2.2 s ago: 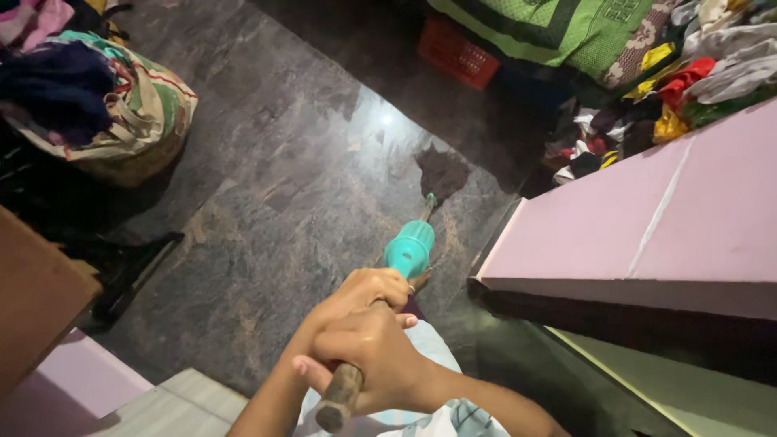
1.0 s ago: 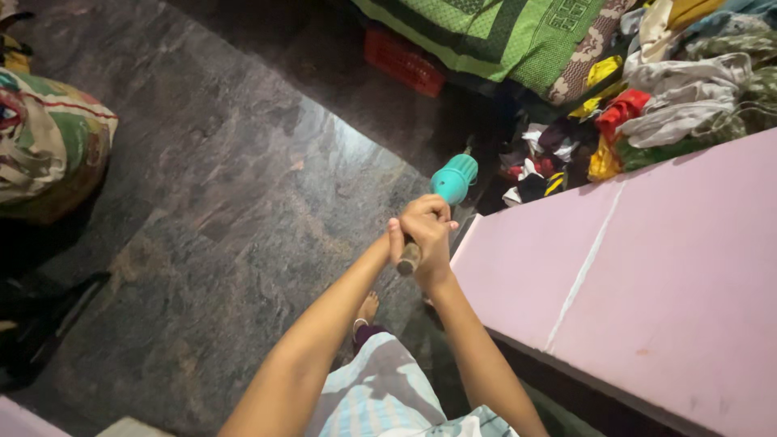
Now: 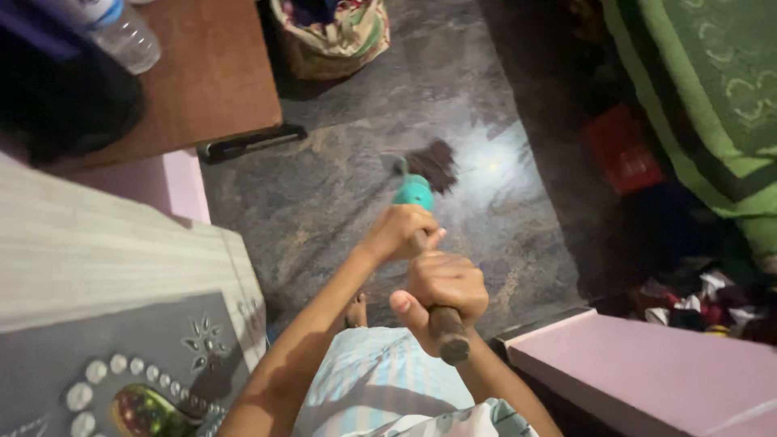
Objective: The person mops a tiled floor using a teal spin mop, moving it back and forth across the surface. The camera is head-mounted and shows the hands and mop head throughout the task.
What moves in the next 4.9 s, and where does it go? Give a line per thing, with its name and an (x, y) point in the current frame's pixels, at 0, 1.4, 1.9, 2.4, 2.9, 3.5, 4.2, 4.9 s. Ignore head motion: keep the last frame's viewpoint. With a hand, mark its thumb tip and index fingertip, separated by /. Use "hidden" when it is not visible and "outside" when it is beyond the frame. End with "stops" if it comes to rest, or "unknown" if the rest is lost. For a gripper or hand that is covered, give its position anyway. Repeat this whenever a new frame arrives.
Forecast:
teal spin mop with wooden handle: (414, 194) (375, 62) (397, 112) (387, 152) (436, 65) (453, 44) (394, 164) (474, 56)
left hand: (442, 233)/(426, 237) (417, 111)/(412, 118) (443, 171)/(430, 183) (427, 204)/(415, 216) (448, 129)/(436, 138) (465, 106)/(463, 103) (424, 228)/(408, 236) (476, 121)/(470, 117)
right hand: (389, 292)/(419, 304) (449, 88)/(460, 109) (430, 178)/(457, 196) (379, 227)/(411, 251) (427, 126)/(447, 145) (445, 97)/(459, 109) (356, 238)/(378, 260) (443, 126)/(457, 133)

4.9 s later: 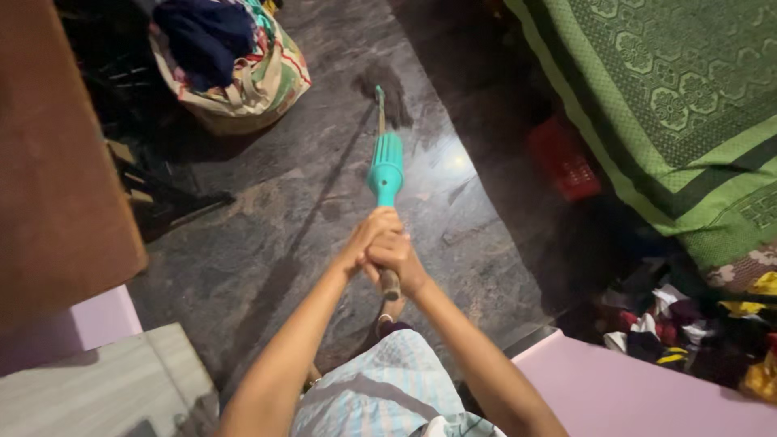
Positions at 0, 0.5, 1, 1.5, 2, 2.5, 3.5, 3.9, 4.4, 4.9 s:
teal spin mop with wooden handle: (386, 171) (395, 203) (341, 433) (357, 373) (431, 202) (426, 245) (366, 433) (445, 249) (453, 272) outside
left hand: (399, 241)/(394, 234) (420, 269)/(410, 267) outside outside/(372, 434) (436, 270)/(437, 267) (439, 317)/(423, 315) outside (448, 318)/(433, 313) (452, 343)/(441, 338) outside
right hand: (361, 257)/(377, 265) (373, 289)/(391, 302) outside outside (405, 295)/(423, 301) (384, 350)/(396, 354) outside (394, 352)/(415, 359) (395, 386)/(416, 392) outside

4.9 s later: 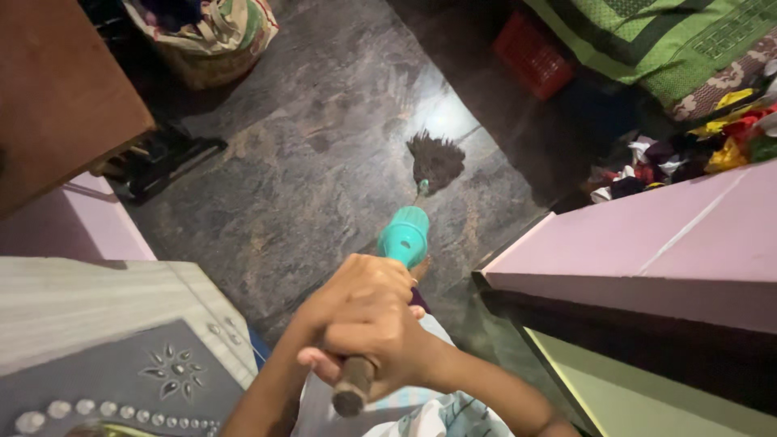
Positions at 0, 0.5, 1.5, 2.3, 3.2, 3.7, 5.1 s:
teal spin mop with wooden handle: (404, 239) (401, 230) (492, 86) (440, 265) (458, 73) (460, 179) (425, 88)
left hand: (414, 307)/(388, 300) (418, 293)/(394, 289) (483, 158)/(484, 155) (487, 363)/(475, 352) (476, 150)/(475, 149) (498, 258)/(501, 249) (469, 150)/(462, 157)
right hand: (309, 355)/(354, 353) (314, 348)/(352, 333) (457, 150)/(471, 153) outside/(479, 428) (466, 130)/(469, 142) (502, 285)/(503, 288) (479, 132)/(471, 147)

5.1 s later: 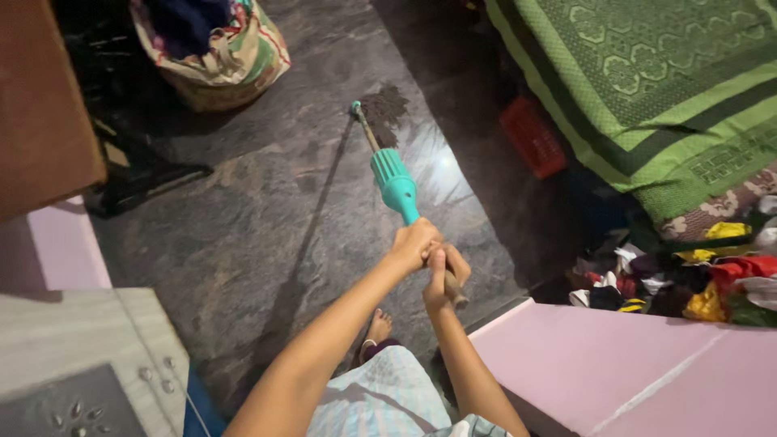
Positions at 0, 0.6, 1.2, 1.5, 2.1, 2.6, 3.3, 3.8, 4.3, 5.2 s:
teal spin mop with wooden handle: (396, 186) (365, 386) (351, 294) (352, 189) (326, 175) (371, 290) (319, 194) (246, 122) (262, 168) (333, 147)
left hand: (435, 249)/(427, 255) outside/(445, 427) (432, 320)/(425, 320) (426, 224)/(420, 228) (395, 205)/(394, 203) (479, 314)/(472, 301) (414, 213)/(411, 206) (321, 146)/(315, 155) (336, 191)/(324, 209) (372, 197)/(356, 208)
right hand: (440, 251)/(431, 263) outside outside (475, 268)/(467, 272) (432, 227)/(432, 240) (604, 346)/(577, 349) (479, 195)/(477, 220) (321, 143)/(336, 158) (309, 245)/(340, 243) (311, 254)/(341, 258)

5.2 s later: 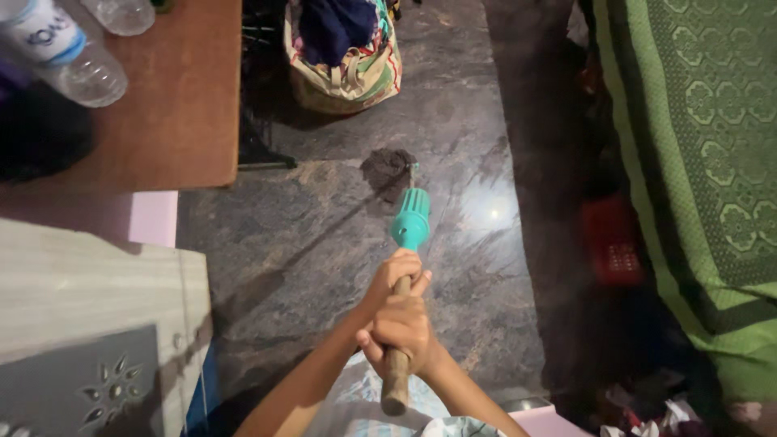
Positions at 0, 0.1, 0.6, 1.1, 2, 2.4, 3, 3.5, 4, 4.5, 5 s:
teal spin mop with wooden handle: (412, 222) (419, 197) (457, 144) (446, 175) (464, 72) (468, 39) (469, 54) (449, 43) outside outside outside
left hand: (429, 274)/(410, 279) (435, 248)/(418, 250) (470, 202)/(459, 196) (494, 244)/(489, 243) (490, 143)/(488, 144) (487, 108)/(478, 111) (490, 120)/(477, 127) (462, 107)/(444, 113) (485, 57)/(469, 60) (507, 22)/(497, 15) (504, 86)/(499, 83)
right hand: (359, 329)/(385, 343) (371, 298)/(394, 311) (435, 206)/(451, 220) (489, 246)/(495, 273) (487, 122)/(486, 143) (489, 82)/(487, 95) (477, 96)/(478, 113) (426, 80)/(437, 100) (444, 46)/(462, 63) (480, 5)/(491, 16) (498, 20)/(507, 40)

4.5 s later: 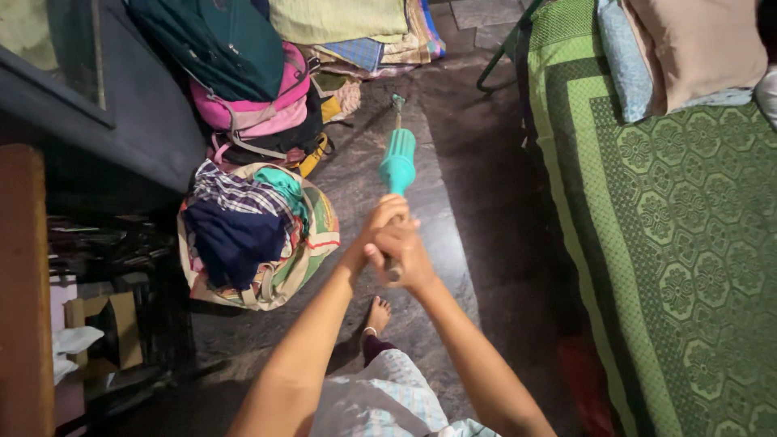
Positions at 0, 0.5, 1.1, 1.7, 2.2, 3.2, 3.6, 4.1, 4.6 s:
teal spin mop with wooden handle: (398, 165) (378, 290) (382, 304) (477, 158) (474, 219) (473, 284) (529, 210) (522, 311) outside
left hand: (416, 224)/(403, 215) (403, 377)/(397, 366) (403, 375)/(395, 367) (488, 221)/(470, 214) (481, 291)/(466, 286) (471, 352)/(462, 343) (533, 269)/(525, 262) (523, 368)/(507, 361) outside
right hand: (366, 246)/(384, 253) (332, 432)/outside (309, 436)/outside (449, 228)/(463, 237) (436, 302)/(448, 319) (419, 386)/(443, 407) (497, 282)/(510, 296) (484, 404)/(503, 436) outside

